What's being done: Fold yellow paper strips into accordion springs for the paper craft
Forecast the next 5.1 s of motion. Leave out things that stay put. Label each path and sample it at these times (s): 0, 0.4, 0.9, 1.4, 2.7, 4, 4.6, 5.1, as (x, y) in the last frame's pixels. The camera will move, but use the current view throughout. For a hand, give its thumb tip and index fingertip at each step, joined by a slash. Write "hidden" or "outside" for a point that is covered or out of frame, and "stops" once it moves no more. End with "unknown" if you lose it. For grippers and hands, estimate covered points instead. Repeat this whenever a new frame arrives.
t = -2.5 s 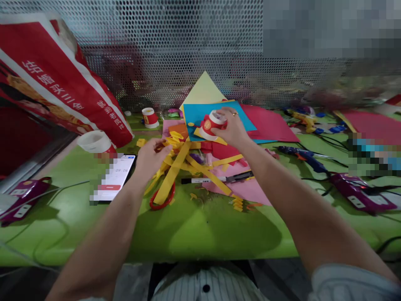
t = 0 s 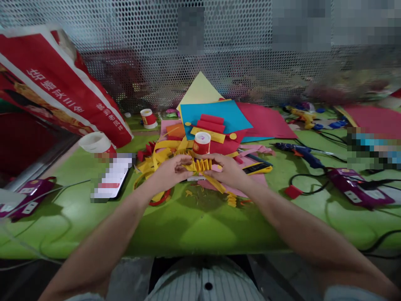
yellow paper accordion spring: (199, 165) (193, 168) (185, 166) (181, 161) (175, 132) stops
yellow paper strip: hidden hidden hidden hidden (175, 162) (148, 149) (166, 148) (170, 149)
yellow paper strip: (214, 182) hidden hidden hidden hidden hidden (200, 138) (204, 143)
left hand: (193, 174)/(193, 161) (190, 178)/(183, 158) (179, 171)/(181, 161) (177, 169)/(176, 158) (174, 171)/(167, 177) (145, 141)/(142, 146) (170, 146)/(166, 158) (170, 149)/(178, 152)
right hand: (204, 172)/(198, 159) (196, 174)/(192, 161) (190, 171)/(187, 159) (188, 170)/(186, 162) (186, 165)/(187, 165) (192, 170)/(190, 171) (199, 150)/(204, 152) (202, 154)/(210, 159)

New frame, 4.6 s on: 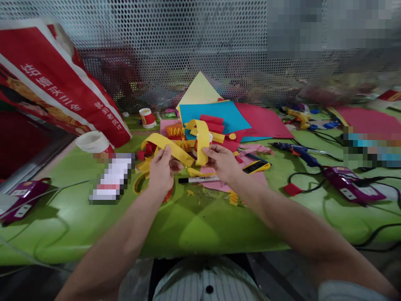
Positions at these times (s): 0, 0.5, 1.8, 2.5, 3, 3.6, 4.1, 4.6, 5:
yellow paper strip: (169, 146) (172, 148) (173, 154) (173, 154) (173, 154) (173, 153) (175, 153) stops
yellow paper strip: (202, 137) (207, 141) (206, 143) (207, 144) (207, 144) (207, 144) (208, 143) (215, 139) (224, 148)
left hand: (173, 144)/(169, 157) (172, 148)/(180, 151) (203, 163)/(201, 164) (201, 161)/(201, 165) (202, 160)/(202, 163) (204, 166)/(204, 164) (204, 166)/(204, 166) (198, 159)/(196, 164) (195, 162)/(194, 166)
right hand: (202, 148)/(206, 151) (206, 152)/(212, 158) (206, 153)/(209, 159) (201, 158)/(209, 163) (202, 159)/(209, 161) (204, 159)/(210, 160) (203, 158)/(211, 159) (210, 152)/(215, 154) (256, 137)/(259, 136)

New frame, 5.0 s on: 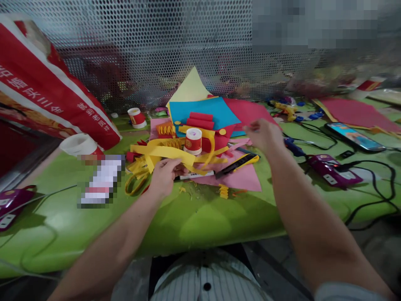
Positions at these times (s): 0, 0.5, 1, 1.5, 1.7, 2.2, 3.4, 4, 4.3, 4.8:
blue hot glue gun: (293, 147) (276, 146) (254, 145) (226, 143) (223, 146) (219, 152) (223, 149) (223, 151) (224, 148) (281, 121)

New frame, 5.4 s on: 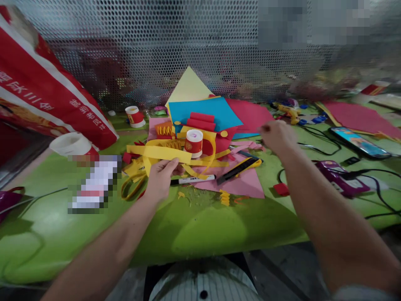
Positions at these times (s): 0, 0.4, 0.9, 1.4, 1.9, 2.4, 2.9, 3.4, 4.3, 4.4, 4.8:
yellow paper strip: (162, 152) (162, 154) (173, 155) (177, 155) (178, 155) (178, 155) (179, 154) (180, 155) (170, 148) (170, 148) (183, 180)
yellow paper strip: (213, 146) (212, 148) (209, 154) (208, 153) (208, 148) (208, 148) (209, 148) (210, 148) (209, 152) stops
blue hot glue gun: (286, 139) (283, 148) stops
left hand: (180, 160)/(181, 166) (181, 162)/(182, 168) (193, 177)/(194, 182) (197, 179)/(194, 185) (200, 181)/(195, 187) (200, 181)/(197, 187) (201, 179)/(197, 186) (204, 184)/(200, 187) (195, 169)/(192, 165) (193, 168)/(191, 164) (192, 180)/(200, 170)
right hand: (259, 131)/(258, 136) (210, 170)/(205, 173) (208, 174)/(211, 175) (200, 181)/(205, 177) (201, 183)/(203, 172) (199, 182)/(200, 171) (199, 181)/(198, 169) (201, 182)/(198, 169) (197, 166)/(197, 167) stops

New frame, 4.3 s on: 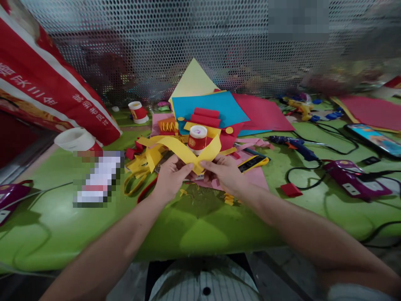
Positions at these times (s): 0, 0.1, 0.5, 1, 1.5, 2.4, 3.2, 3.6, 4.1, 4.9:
yellow paper strip: (172, 144) (172, 144) (184, 177) (197, 216) (230, 217) (236, 211) (238, 209) (241, 210) (241, 216) (247, 213)
yellow paper strip: (212, 148) (212, 148) (212, 149) (210, 149) (211, 148) (207, 145) (214, 148) (185, 204) (170, 229) (165, 237)
left hand: (197, 166)/(194, 162) (195, 165)/(193, 161) (194, 177)/(203, 167) (193, 169)/(199, 162) (196, 162)/(193, 169) (195, 163)/(192, 168) (196, 164)/(192, 170) (192, 162)/(190, 167) (198, 164)/(195, 168) (199, 172)/(197, 180)
right hand: (199, 162)/(200, 164) (199, 162)/(199, 163) (201, 162)/(200, 166) (200, 164)/(198, 168) (194, 172)/(194, 167) (197, 168)/(201, 173) (199, 168)/(200, 173) (201, 176)/(188, 169) (204, 173)/(193, 166) (202, 171)/(203, 176)

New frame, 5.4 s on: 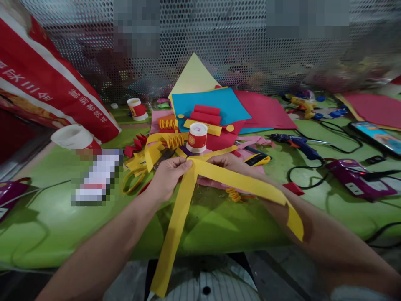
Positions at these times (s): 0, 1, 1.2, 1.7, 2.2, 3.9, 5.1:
yellow paper strip: (254, 186) (218, 210) (219, 203) (188, 197) (191, 201) (186, 208) (190, 189)
yellow paper strip: (175, 227) (180, 231) (182, 231) (181, 231) (181, 232) (235, 185) (207, 125)
left hand: (195, 163)/(194, 168) (196, 179)/(207, 172) (207, 181)/(210, 167) (198, 161)/(204, 161) (198, 162)/(202, 167) (198, 165)/(200, 167) (205, 166)/(205, 165)
right hand: (204, 177)/(202, 176) (199, 168)/(207, 173) (199, 166)/(210, 170) (199, 165)/(206, 168) (201, 163)/(205, 166) (202, 167)/(203, 171) (202, 161)/(210, 167)

